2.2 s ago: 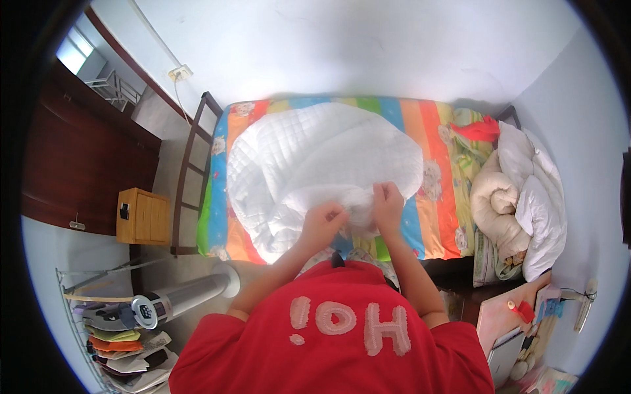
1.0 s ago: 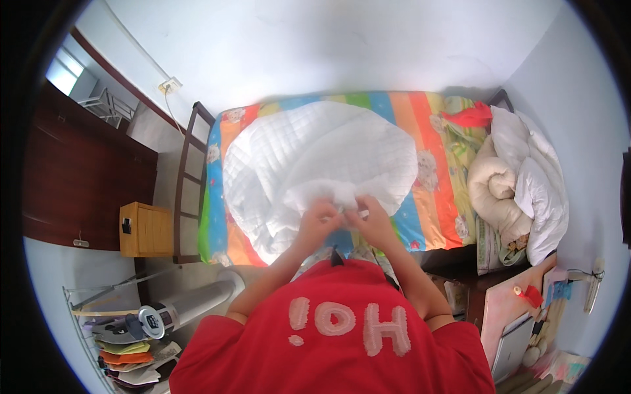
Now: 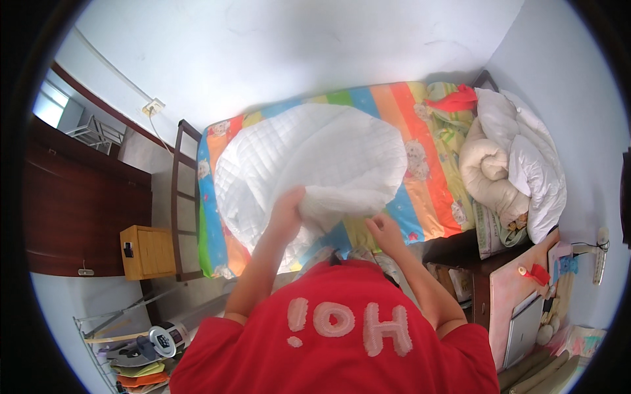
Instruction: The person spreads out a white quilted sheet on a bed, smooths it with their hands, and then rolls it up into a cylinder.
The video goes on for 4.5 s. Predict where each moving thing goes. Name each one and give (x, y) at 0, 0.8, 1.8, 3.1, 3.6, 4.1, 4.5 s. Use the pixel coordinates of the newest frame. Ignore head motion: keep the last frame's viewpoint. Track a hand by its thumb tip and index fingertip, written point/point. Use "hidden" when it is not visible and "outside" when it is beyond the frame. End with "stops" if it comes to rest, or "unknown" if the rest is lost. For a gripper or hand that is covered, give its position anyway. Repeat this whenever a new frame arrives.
white quilted sheet: (306, 169) (278, 175) (271, 192) (270, 186) stops
left hand: (302, 191)/(313, 190) (305, 187)/(298, 179) (306, 207)/(304, 198) (311, 200)/(309, 196) (307, 185)/(322, 186) (315, 188)/(323, 196) (328, 194)/(327, 185)
right hand: (364, 223)/(368, 223) (320, 251)/(306, 239) (330, 210)/(329, 202) (334, 180)/(332, 182) (335, 176)/(337, 171) (331, 208)/(333, 204) (345, 202)/(349, 199)

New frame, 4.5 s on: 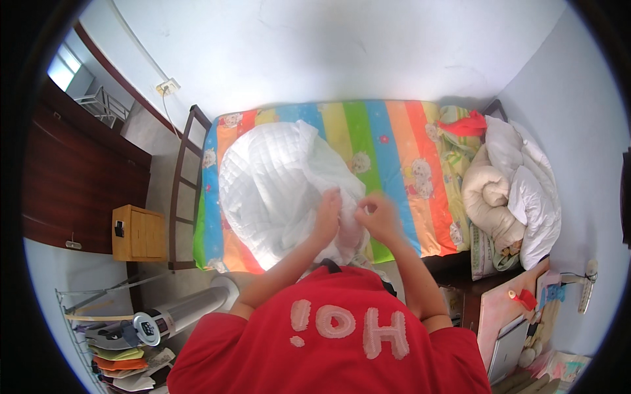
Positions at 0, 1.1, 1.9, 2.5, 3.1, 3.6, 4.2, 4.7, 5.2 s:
white quilted sheet: (288, 187) (296, 189) (317, 194) (308, 182) (283, 205) (301, 220) (298, 226) (313, 176) (316, 168)
left hand: (340, 201)/(339, 191) (342, 195)/(348, 195) (337, 198)/(345, 187) (316, 189)/(321, 176) (324, 214)/(318, 208) (291, 254)/(287, 253) (241, 251)/(241, 252) (211, 148)/(214, 143) (281, 253)/(275, 254)
right hand: (359, 211)/(362, 208) (377, 216)/(379, 215) (455, 259)/(452, 252) (451, 189)/(470, 174) (338, 227)/(330, 222) (364, 252)/(364, 244) (394, 216)/(391, 215) (420, 106)/(414, 104) (374, 229)/(376, 233)

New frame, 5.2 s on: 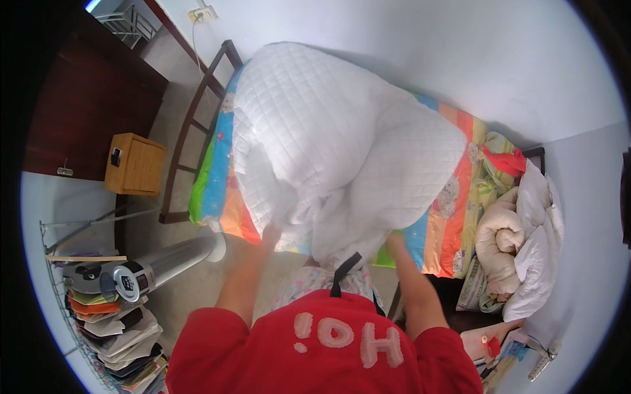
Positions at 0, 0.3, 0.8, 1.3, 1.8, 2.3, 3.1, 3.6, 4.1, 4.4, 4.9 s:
white quilted sheet: (340, 153) (326, 155) (364, 171) (340, 175) (350, 132) (399, 130) (351, 174) (325, 173) (306, 162) (279, 168) (291, 159)
left hand: (278, 230)/(271, 229) (281, 254)/(278, 260) (299, 220)/(309, 225) (249, 217)/(258, 217) (231, 119)/(232, 121) (132, 190)/(131, 174) (273, 243)/(271, 243) (259, 258)/(263, 262) (231, 235)/(238, 235) (202, 241)/(197, 239) (228, 209)/(219, 195)
right hand: (379, 231)/(379, 235) (347, 246)/(344, 251) (530, 238)/(522, 222) (443, 274)/(438, 271) (489, 186)/(483, 181) (563, 230)/(562, 214) (444, 253)/(443, 252) (351, 246)/(349, 243) (299, 225)/(299, 226) (292, 216)/(291, 212) (301, 192)/(305, 173)

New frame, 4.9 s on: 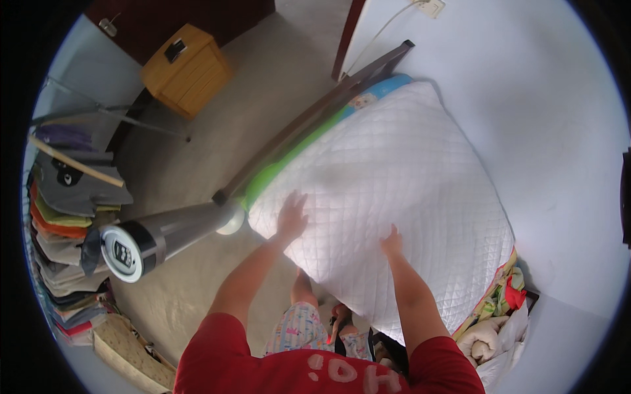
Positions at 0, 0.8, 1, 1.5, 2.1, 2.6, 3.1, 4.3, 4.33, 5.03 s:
white quilted sheet: (389, 202) (406, 186) (412, 181) (401, 167) (405, 168) (401, 147) (400, 170) (399, 168) (399, 168) (398, 163)
left hand: (305, 216)/(304, 195) (366, 135)/(360, 122) (361, 138)/(356, 125) (357, 147)/(349, 137) (360, 150)/(354, 137) (361, 148)/(353, 137) (360, 145)/(354, 132) (367, 130)/(364, 124) (368, 129)/(365, 123) (349, 107)/(348, 108)
right hand: (379, 238)/(392, 223) (373, 221)/(404, 209) (371, 224)/(403, 211) (399, 133)/(399, 134) (421, 119)/(427, 114) (395, 92)/(403, 82) (399, 158)/(411, 159) stops

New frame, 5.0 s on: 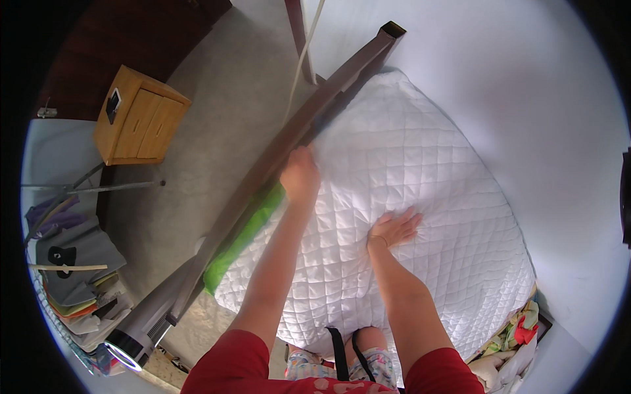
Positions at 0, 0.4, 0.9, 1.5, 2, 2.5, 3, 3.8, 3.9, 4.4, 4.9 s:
left hand: (309, 154)/(307, 155) (291, 203)/(288, 199) (269, 201)/(270, 203) (331, 281)/(328, 263) (326, 276)/(321, 257) (315, 270)/(314, 255) (350, 324)/(358, 316) (431, 329)/(444, 323) (449, 317)/(462, 310) (456, 302)/(464, 291) (448, 307)/(457, 294)
right hand: (392, 211)/(413, 208) (392, 211)/(412, 208) (396, 210)/(416, 206) (391, 206)/(413, 202) (393, 318)/(408, 312) (376, 323)/(393, 316) (375, 318)/(391, 311) (434, 369)/(434, 371) (431, 368)/(433, 370) (489, 317)/(493, 318) (505, 304)/(508, 302)

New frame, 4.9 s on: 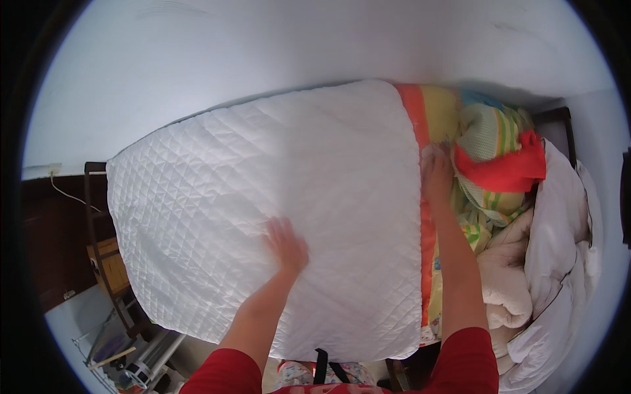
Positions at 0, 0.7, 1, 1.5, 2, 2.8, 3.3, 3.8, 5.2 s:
white quilted sheet: (281, 222) (281, 222) (296, 211) (301, 208) (289, 228) stops
white duvet with dark piping: (557, 256) (557, 256) (557, 256) (557, 256) (557, 256) (557, 256) (557, 256) (557, 256) (523, 248)
left hand: (298, 240)/(283, 219) (338, 163)/(334, 151) (383, 106)/(372, 107) (401, 107)/(395, 97) (344, 254)/(337, 235) (346, 247)/(340, 228) (340, 244)/(335, 227) (353, 349)/(361, 336) (487, 381)/(493, 362)
right hand: (430, 164)/(436, 157) (422, 176)/(430, 163) (422, 180)/(430, 166) (421, 179)/(428, 165) (422, 175)/(431, 163) (410, 306)/(421, 301) (403, 300)/(415, 294) (409, 304)/(418, 300) (531, 365)/(543, 359)

